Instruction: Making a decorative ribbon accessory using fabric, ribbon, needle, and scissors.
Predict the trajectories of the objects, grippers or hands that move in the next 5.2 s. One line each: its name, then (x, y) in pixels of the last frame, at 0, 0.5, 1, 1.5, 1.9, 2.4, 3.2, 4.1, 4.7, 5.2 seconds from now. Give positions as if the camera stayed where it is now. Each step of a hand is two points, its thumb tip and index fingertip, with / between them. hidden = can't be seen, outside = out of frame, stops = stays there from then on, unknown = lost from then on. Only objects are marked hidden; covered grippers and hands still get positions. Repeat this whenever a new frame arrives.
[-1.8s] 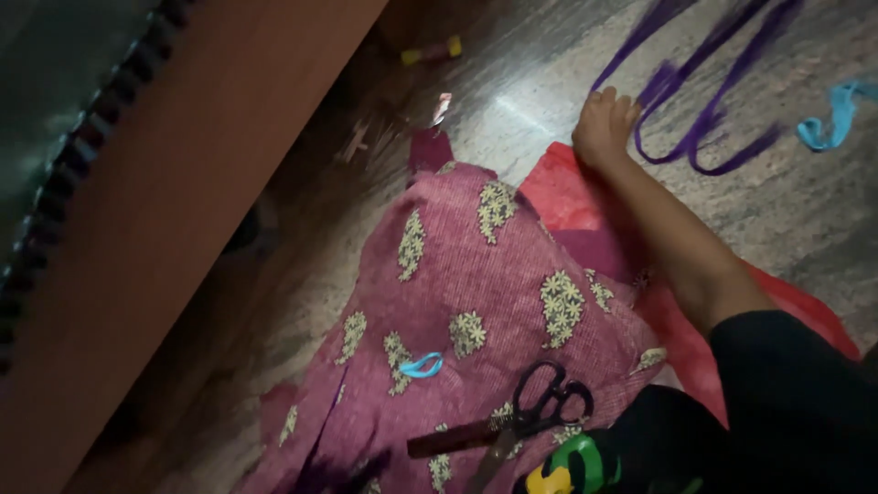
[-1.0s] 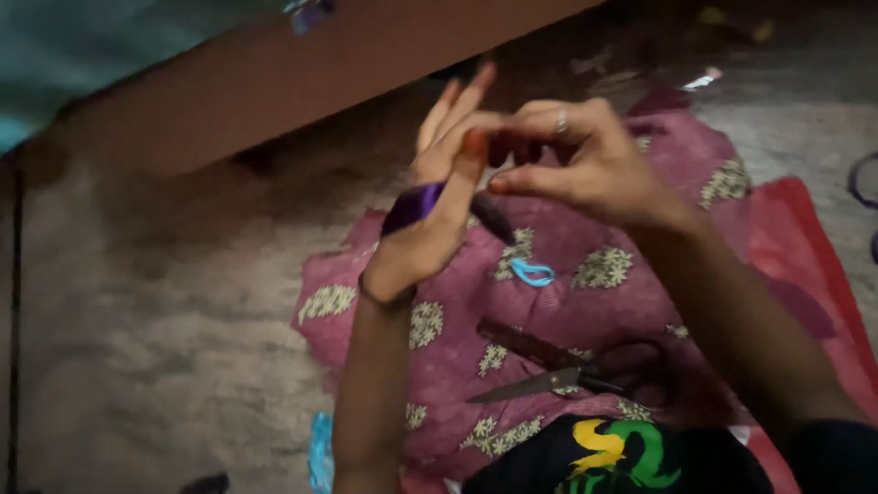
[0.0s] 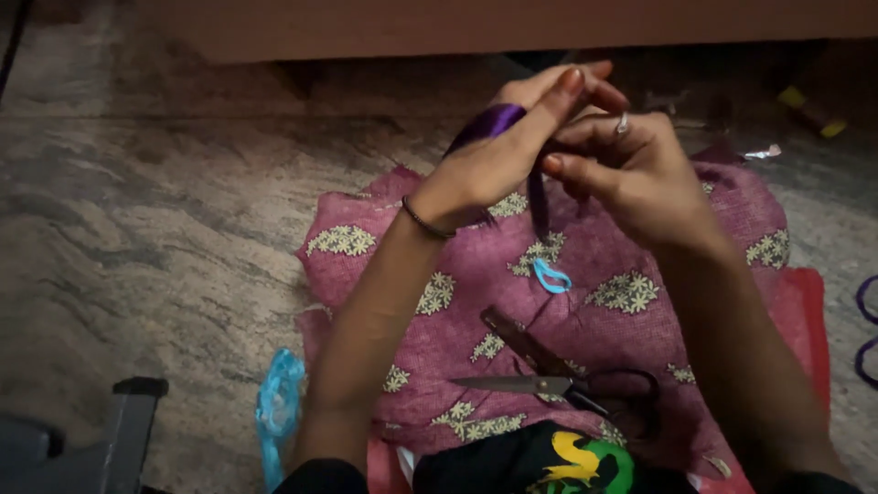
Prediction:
purple silk thread bundle: (494, 123) (486, 117) (467, 118) (467, 113) (469, 114) (445, 108) (456, 135) (408, 147) (471, 195) (444, 173)
left hand: (569, 80)/(612, 93) (549, 64)/(586, 85) (520, 58)/(560, 90) (522, 58)/(557, 92) (518, 56)/(555, 91) (478, 46)/(520, 73) (511, 50)/(520, 69) (393, 55)/(431, 71) (427, 61)/(461, 83) (420, 60)/(419, 71)
right hand: (553, 170)/(544, 155) (553, 167)/(539, 141) (546, 164)/(533, 159) (531, 160)/(533, 157) (525, 162)/(515, 151) (534, 166)/(522, 161) (558, 261)/(563, 263) (554, 234)/(549, 240) (503, 181)/(487, 151) (562, 203)/(555, 204)

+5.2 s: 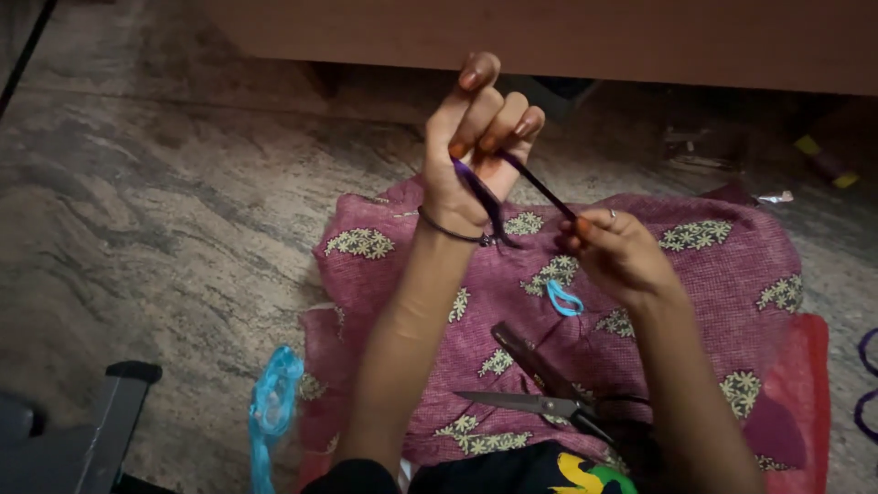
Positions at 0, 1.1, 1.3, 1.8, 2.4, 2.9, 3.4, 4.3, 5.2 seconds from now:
purple silk thread bundle: (473, 182) (526, 106) (537, 97) (533, 95) (524, 93) (521, 83) (518, 78) (460, 115) (501, 170)
left hand: (469, 70)/(468, 80) (577, 29)/(581, 65) (594, 21)/(595, 60) (589, 19)/(600, 65) (577, 15)/(590, 61) (571, 14)/(587, 54) (570, 14)/(594, 63) (476, 13)/(494, 33) (506, 58)/(537, 79)
right hand: (583, 223)/(576, 224) (568, 144)/(563, 109) (576, 132)/(571, 115) (581, 143)/(583, 132) (578, 147)/(582, 141) (585, 141)/(589, 131) (587, 134)/(585, 129) (589, 233)/(581, 236) (590, 198)/(577, 197)

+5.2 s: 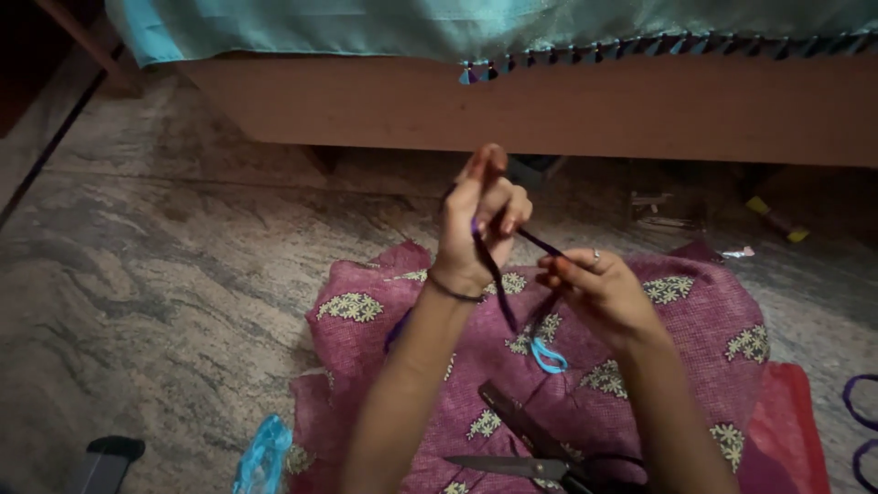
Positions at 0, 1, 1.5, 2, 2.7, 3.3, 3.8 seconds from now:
purple silk thread bundle: (480, 240) (447, 234) (437, 224) (468, 287) (463, 250) (460, 268) (461, 277)
left hand: (477, 153)/(503, 168) (464, 174)/(485, 168) (459, 181)/(478, 192) (461, 202)/(459, 202) (499, 212)/(511, 221) (479, 207)/(492, 221) (475, 229)/(491, 248)
right hand: (561, 263)/(550, 262) (558, 282)/(548, 284) (578, 315)/(567, 308) (567, 295)/(557, 291) (598, 313)/(588, 303) (524, 297)/(511, 299) (533, 316)/(518, 327)

